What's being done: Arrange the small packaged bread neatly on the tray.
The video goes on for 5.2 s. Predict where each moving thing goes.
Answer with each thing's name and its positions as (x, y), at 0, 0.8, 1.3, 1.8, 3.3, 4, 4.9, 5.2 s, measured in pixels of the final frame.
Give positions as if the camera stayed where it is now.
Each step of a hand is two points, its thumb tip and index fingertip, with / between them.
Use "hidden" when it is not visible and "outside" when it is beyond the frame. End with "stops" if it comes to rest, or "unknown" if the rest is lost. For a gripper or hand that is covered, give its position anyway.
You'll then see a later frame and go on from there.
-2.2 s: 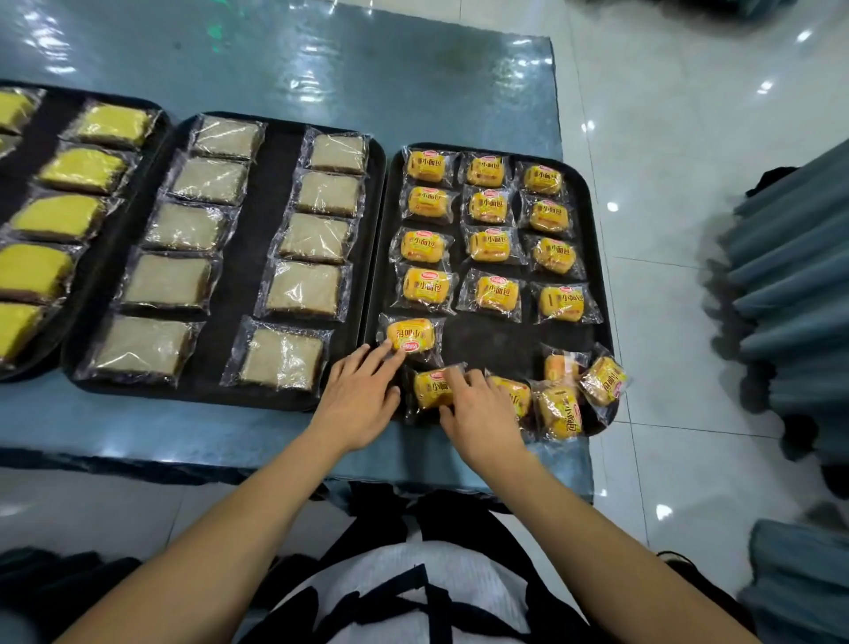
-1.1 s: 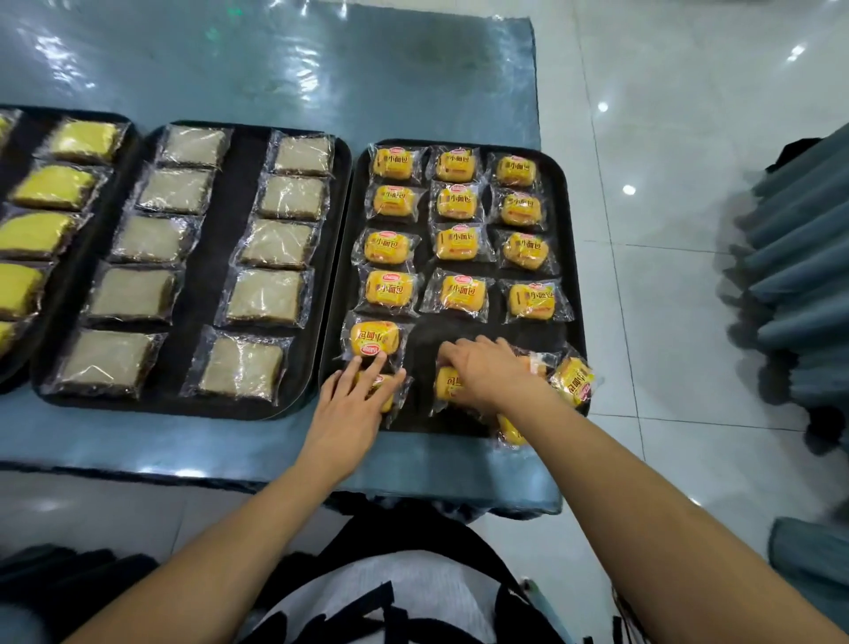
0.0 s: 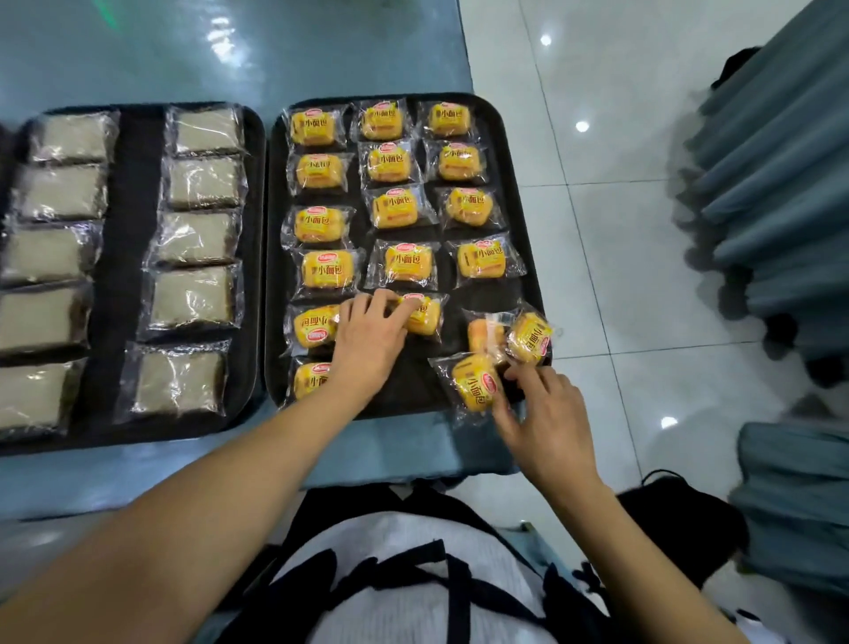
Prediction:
yellow wrapped mini bread: (476, 382) (412, 374) (409, 376) (407, 377) (407, 377) (416, 372) (410, 389) (410, 389)
yellow wrapped mini bread: (529, 337) (529, 337) (530, 343) (507, 301) (475, 299) stops
yellow wrapped mini bread: (487, 337) (487, 337) (487, 337) (488, 345) (477, 351) (478, 364) (489, 374) (489, 374)
left hand: (395, 334)/(407, 304) (391, 372)/(404, 340) (451, 367)/(462, 335) (463, 385)/(487, 350) (462, 347)/(449, 353) (425, 369)/(417, 331) (329, 150)/(328, 130) (334, 151)/(330, 126)
right hand: (498, 397)/(510, 383) (420, 397)/(408, 365) (564, 335)/(593, 345) (539, 314)/(518, 285) (487, 381)/(500, 338) (478, 373)/(473, 335) (372, 144)/(368, 117) (368, 145)/(370, 118)

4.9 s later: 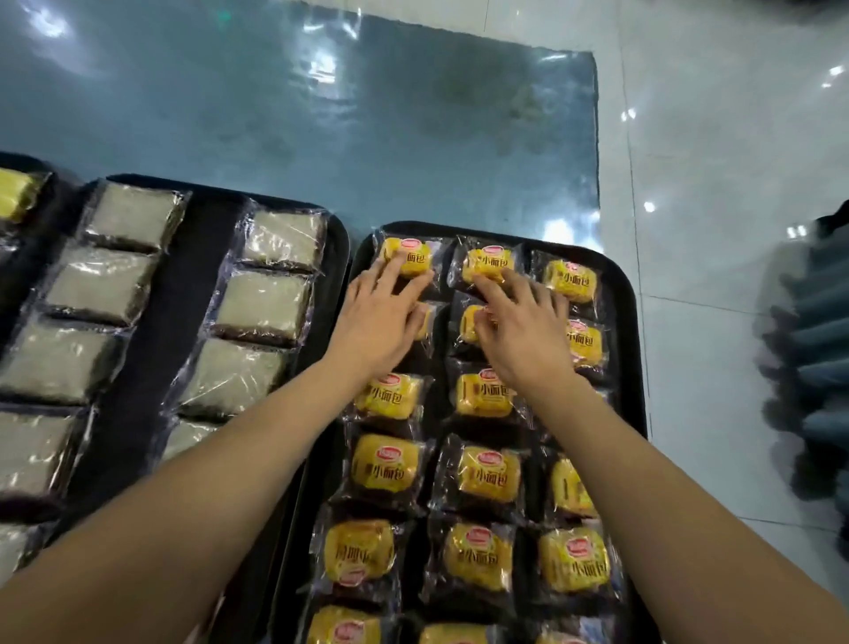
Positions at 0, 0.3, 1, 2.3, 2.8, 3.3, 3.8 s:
left hand: (421, 304)/(425, 272) (427, 304)/(428, 266) (431, 302)/(432, 261) (432, 377)/(421, 326) (437, 376)/(423, 321) (418, 434)/(413, 379) (439, 458)/(421, 394)
right hand: (477, 310)/(479, 273) (470, 307)/(478, 268) (533, 317)/(560, 284) (446, 366)/(471, 319) (542, 374)/(568, 337) (487, 424)/(501, 369) (446, 456)/(472, 397)

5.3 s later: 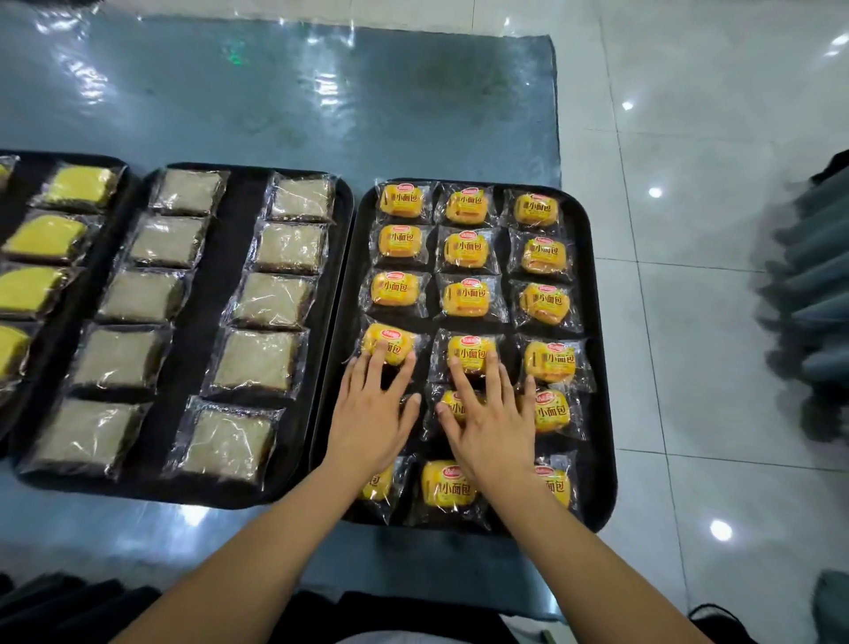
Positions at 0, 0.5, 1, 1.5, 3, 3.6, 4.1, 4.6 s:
yellow wrapped mini bread: (454, 406) (454, 406) (454, 406) (469, 410) (473, 422) stops
left hand: (416, 391)/(408, 353) (408, 396)/(404, 351) (391, 425)/(388, 380) (391, 477)/(387, 426) (487, 400)/(488, 357) (414, 423)/(401, 377) (410, 443)/(394, 394) (463, 487)/(485, 449)
right hand: (442, 399)/(460, 351) (521, 387)/(540, 345) (508, 401)/(534, 354) (440, 470)/(439, 420) (525, 399)/(540, 353) (516, 403)/(534, 358) (480, 431)/(492, 385) (518, 430)/(533, 386)

